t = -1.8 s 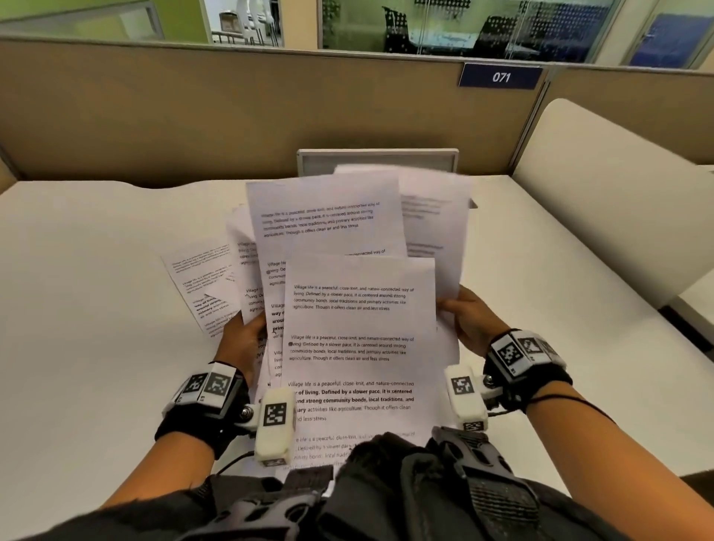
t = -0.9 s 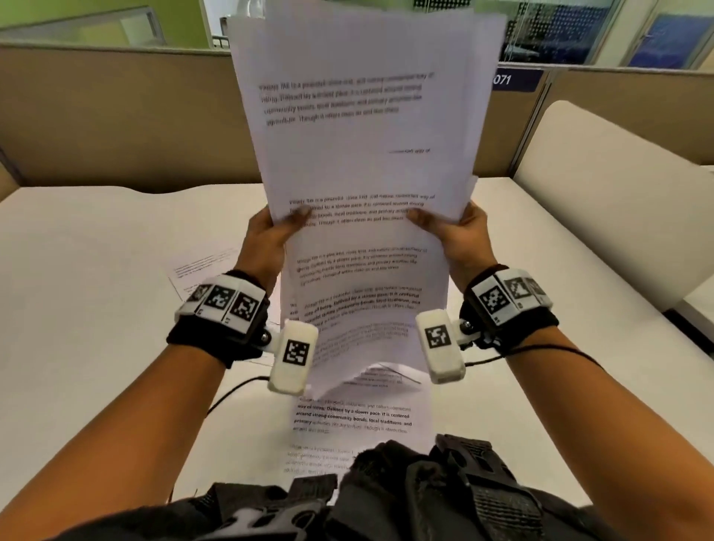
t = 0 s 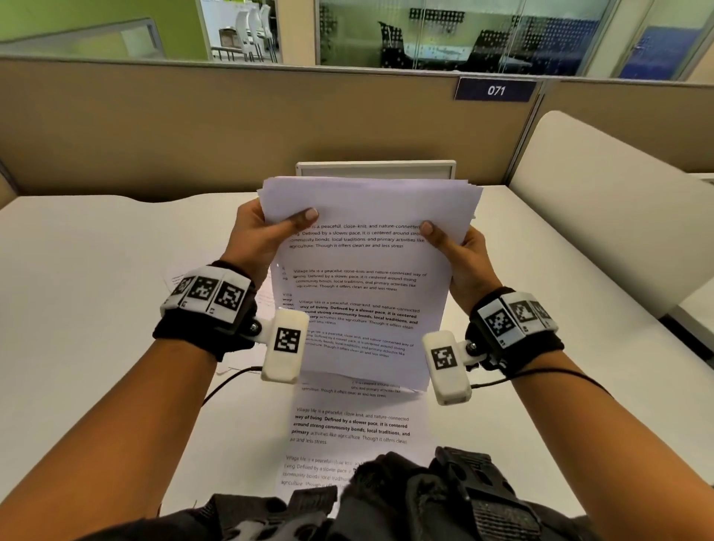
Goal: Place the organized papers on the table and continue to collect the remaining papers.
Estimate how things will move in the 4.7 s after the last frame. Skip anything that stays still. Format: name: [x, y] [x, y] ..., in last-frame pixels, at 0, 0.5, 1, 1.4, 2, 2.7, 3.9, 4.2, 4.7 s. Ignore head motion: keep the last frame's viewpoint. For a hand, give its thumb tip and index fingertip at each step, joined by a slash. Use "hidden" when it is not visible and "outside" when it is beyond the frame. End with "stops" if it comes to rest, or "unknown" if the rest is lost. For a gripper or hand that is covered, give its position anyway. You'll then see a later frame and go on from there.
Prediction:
stack of printed papers: [364, 273] [366, 264] [370, 274] [367, 274] [368, 282] [402, 273] [370, 296] stops
fanned bunch of printed sheets: [195, 265] [195, 265] [195, 265] [195, 265] [195, 265] [195, 265] [265, 274] [268, 271] [259, 282]
left hand: [321, 213]/[315, 205] [309, 194]/[311, 198] [341, 323]/[329, 301] [335, 316]/[321, 296] [345, 330]/[335, 308] [296, 295]/[303, 298] [276, 304]/[227, 293] [272, 304]/[239, 293] [245, 299]/[171, 296]
right hand: [418, 231]/[417, 221] [396, 279]/[404, 269] [387, 328]/[396, 314] [392, 319]/[404, 310] [390, 325]/[397, 308] [432, 318]/[425, 311] [391, 319]/[394, 318] stops

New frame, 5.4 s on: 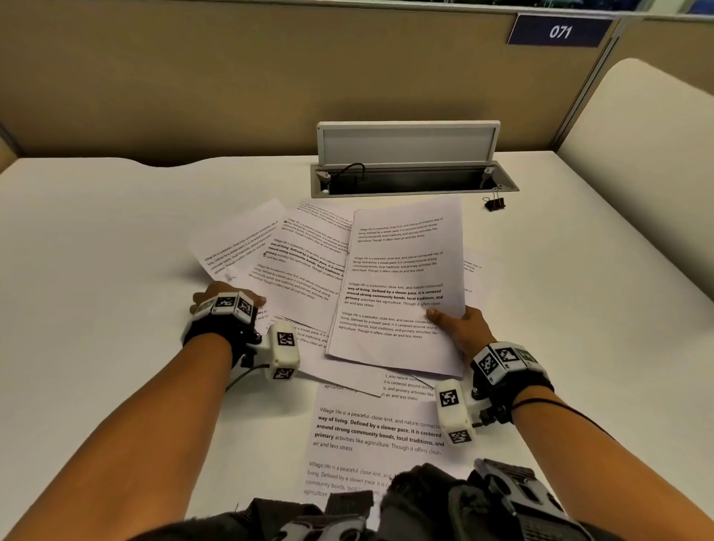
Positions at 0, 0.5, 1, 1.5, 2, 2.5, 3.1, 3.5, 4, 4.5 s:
stack of printed papers: [402, 286] [401, 284] [408, 284] [423, 278] [479, 305] [478, 325] [487, 303] [490, 298] [509, 301] [496, 336]
fanned bunch of printed sheets: [288, 277] [290, 274] [281, 239] [242, 184] [361, 261] [371, 318] [386, 308] [382, 303] [385, 291] [382, 317]
left hand: [275, 299]/[242, 293] [277, 285]/[253, 296] [249, 277]/[233, 269] [226, 236]/[207, 227] [315, 294]/[310, 276] [324, 328]/[320, 308] [294, 300]/[306, 283] [288, 303]/[303, 294] [266, 292]/[273, 252] [280, 305]/[295, 284]
right hand: [425, 311]/[430, 311] [426, 311]/[430, 310] [428, 309]/[432, 309] [439, 285]/[439, 292] [474, 271]/[449, 258] [458, 328]/[460, 317] [476, 321]/[479, 294] [490, 328]/[481, 285] [507, 319]/[491, 280] [503, 328]/[479, 289]

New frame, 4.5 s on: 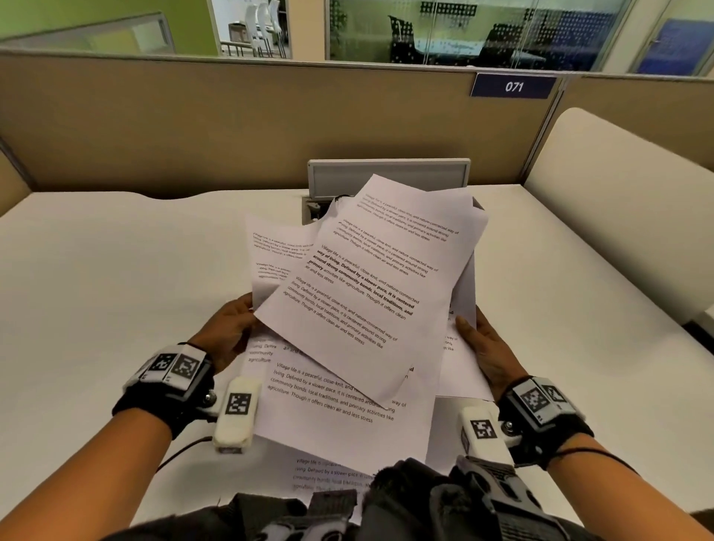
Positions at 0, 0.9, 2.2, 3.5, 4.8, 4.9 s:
stack of printed papers: [461, 335] [422, 339] [459, 391] [372, 325] [371, 272] [370, 258]
fanned bunch of printed sheets: [357, 312] [313, 306] [377, 335] [371, 319] hidden hidden
left hand: [271, 313]/[285, 295] [265, 299]/[268, 282] [320, 305]/[323, 295] [336, 315]/[338, 294] [335, 273]/[329, 253] [339, 266]/[333, 252]
right hand: [463, 324]/[447, 297] [445, 349]/[437, 327] [455, 307]/[434, 318] [428, 303]/[413, 296] [396, 288]/[407, 262] [394, 284]/[407, 261]

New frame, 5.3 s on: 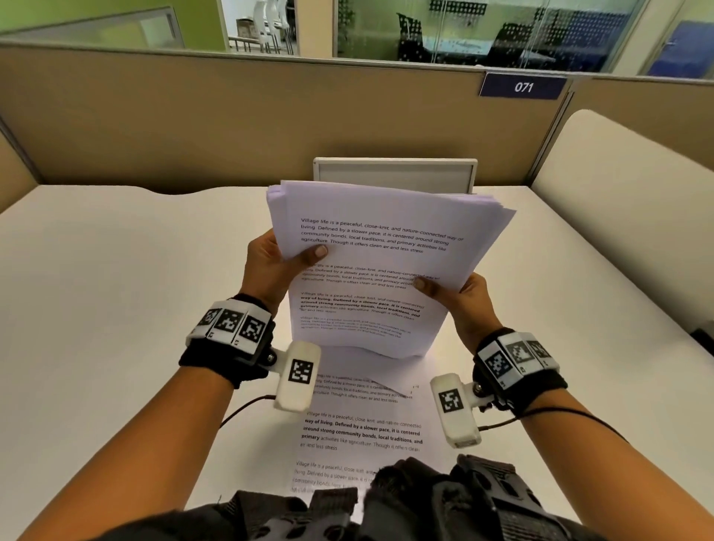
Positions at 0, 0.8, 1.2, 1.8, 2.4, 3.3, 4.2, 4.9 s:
stack of printed papers: [374, 268] [370, 277] [366, 277] [370, 279] [274, 285] [232, 340] [229, 329] [242, 334]
few loose printed sheets: [359, 422] [359, 422] [359, 422] [359, 422] [359, 422] [371, 357] [373, 353] [369, 358]
left hand: [331, 252]/[318, 230] [331, 199]/[313, 193] [327, 251]/[321, 220] [338, 317]/[335, 305] [252, 315]/[246, 314] [211, 373]/[201, 368] [211, 360]/[201, 353] [224, 367]/[215, 357]
right hand: [414, 285]/[421, 263] [398, 291]/[404, 271] [391, 310]/[394, 289] [390, 331]/[391, 312] [407, 404]/[406, 344] [381, 354]/[389, 323] [423, 325]/[407, 324] [394, 358]/[434, 336]

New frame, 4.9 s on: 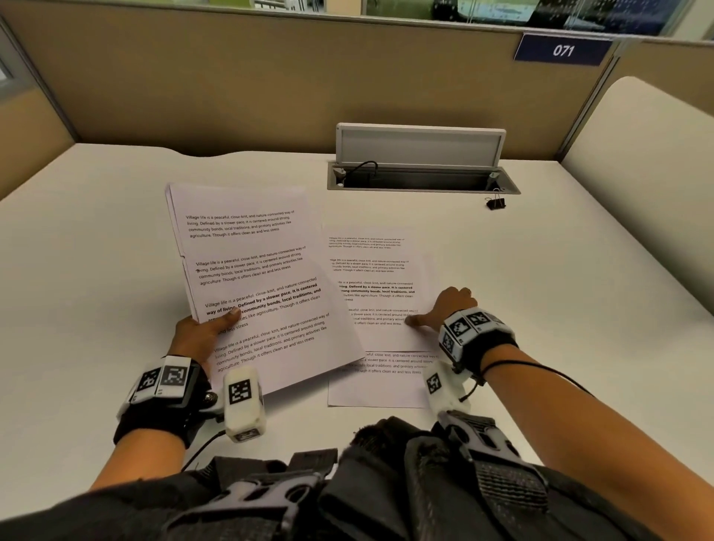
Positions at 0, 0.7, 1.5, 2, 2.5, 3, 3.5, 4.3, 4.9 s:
stack of printed papers: [262, 284] [256, 285] [263, 262] [344, 272] [352, 219] [364, 228] [357, 237] stops
few loose printed sheets: [382, 312] [396, 265] [352, 248] [339, 236] [345, 184] hidden hidden hidden hidden
left hand: [245, 314]/[238, 304] [239, 312]/[228, 308] [282, 286]/[279, 284] [272, 249]/[297, 265] [306, 250]/[309, 238] [315, 221]/[310, 210] [306, 168]/[305, 156] [308, 153]/[310, 130] [329, 232]/[320, 205]
right hand: [406, 320]/[447, 303] [430, 277]/[445, 268] [405, 265]/[415, 251] [386, 279]/[398, 260] [394, 259]/[401, 236] [400, 224]/[406, 203] [398, 205]/[410, 183] [456, 138]/[433, 150] [378, 271]/[389, 259]

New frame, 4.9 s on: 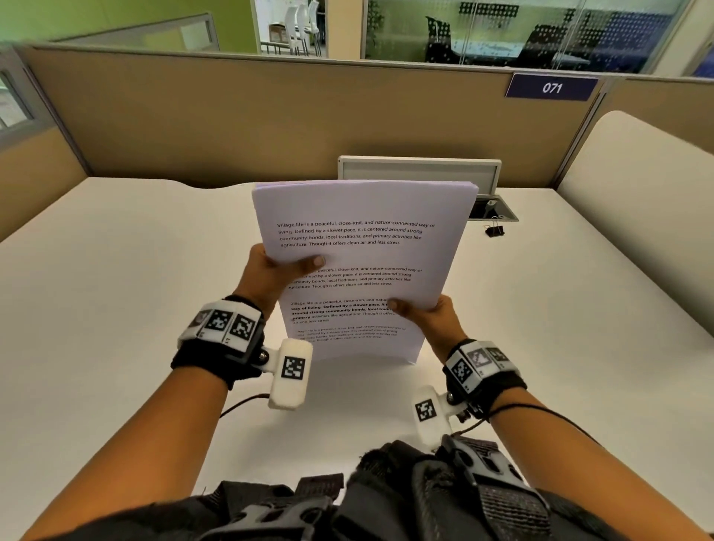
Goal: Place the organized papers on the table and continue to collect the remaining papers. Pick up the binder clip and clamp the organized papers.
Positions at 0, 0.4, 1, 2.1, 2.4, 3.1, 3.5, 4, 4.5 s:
stack of printed papers: [359, 268] [362, 270] [356, 272] [358, 268] [362, 271] [377, 315] [409, 296] [421, 292] [411, 308]
black binder clip: [494, 231] [494, 231] [494, 231] [494, 231] [494, 231] [494, 231] [494, 231] [487, 227] [469, 250]
left hand: [333, 266]/[324, 241] [329, 260]/[322, 241] [304, 178]/[311, 189] [323, 227]/[318, 223] [329, 286]/[325, 279] [343, 289]/[342, 287] [377, 272]/[374, 273] [390, 274]/[392, 273] [379, 287]/[378, 286]
right hand: [380, 302]/[391, 290] [390, 298]/[396, 282] [456, 173]/[448, 216] [407, 259]/[406, 260] [399, 307]/[394, 304] [418, 312]/[424, 322] [476, 241]/[479, 237] [488, 232]/[487, 221] [477, 238]/[477, 234]

